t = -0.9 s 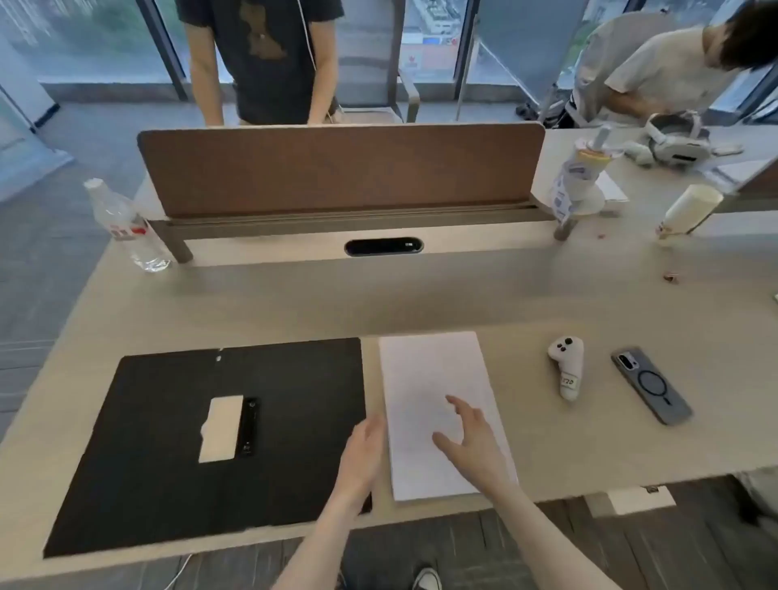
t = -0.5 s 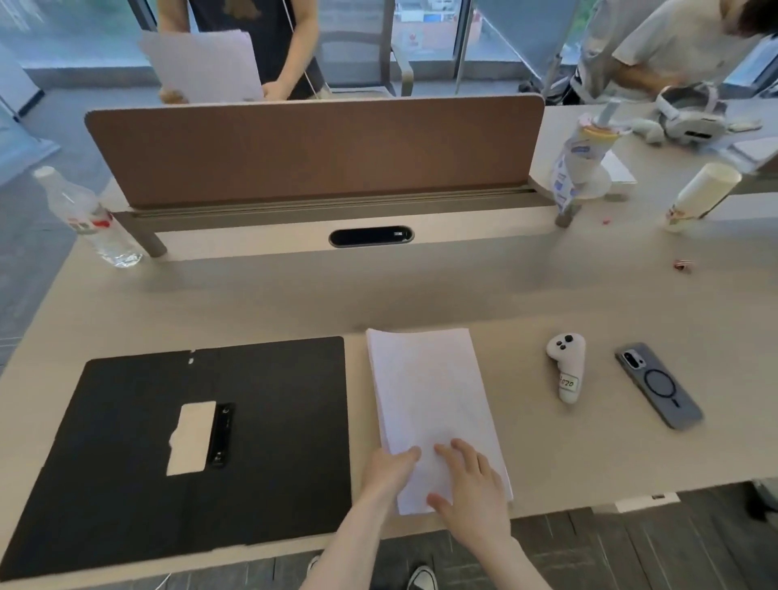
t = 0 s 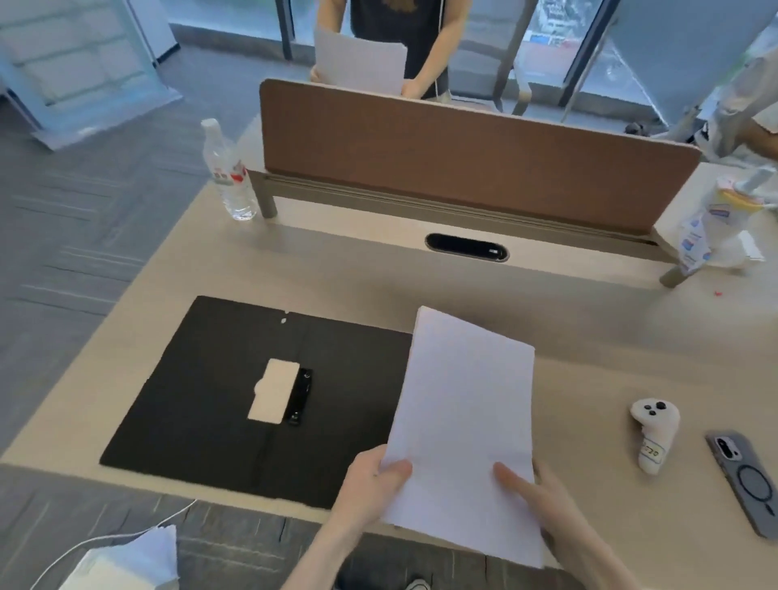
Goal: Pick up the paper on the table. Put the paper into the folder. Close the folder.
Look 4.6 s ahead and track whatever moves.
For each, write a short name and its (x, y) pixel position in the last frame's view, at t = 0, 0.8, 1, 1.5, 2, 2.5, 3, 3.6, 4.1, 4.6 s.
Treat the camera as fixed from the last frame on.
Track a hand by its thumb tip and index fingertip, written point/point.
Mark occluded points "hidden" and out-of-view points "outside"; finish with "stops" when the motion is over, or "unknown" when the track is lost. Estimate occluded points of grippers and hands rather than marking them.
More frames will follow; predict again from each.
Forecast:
stack of white paper: (468, 432) (369, 429) (362, 425) (355, 415) (350, 414) (348, 411) (348, 411) hidden hidden hidden
black clip folder: (267, 397) (267, 397) (267, 397) (267, 397) (267, 397) (267, 397) (290, 394) (357, 415) (422, 403) (474, 354)
left hand: (408, 459)/(417, 454) (307, 392)/(297, 391) (301, 393)/(292, 399) (296, 392)/(284, 394) (298, 398)/(284, 397) (161, 433)/(104, 451) (226, 431)/(204, 431) (321, 499)/(314, 435) (388, 527)/(378, 469) (462, 407)/(453, 367)
right hand: (492, 469)/(506, 458) (400, 458)/(405, 439) (391, 454)/(396, 437) (385, 444)/(390, 422) (380, 442)/(387, 419) (348, 519)/(361, 455) (345, 488)/(369, 443) (382, 499)/(399, 449) (465, 528)/(469, 475) (540, 426)/(536, 392)

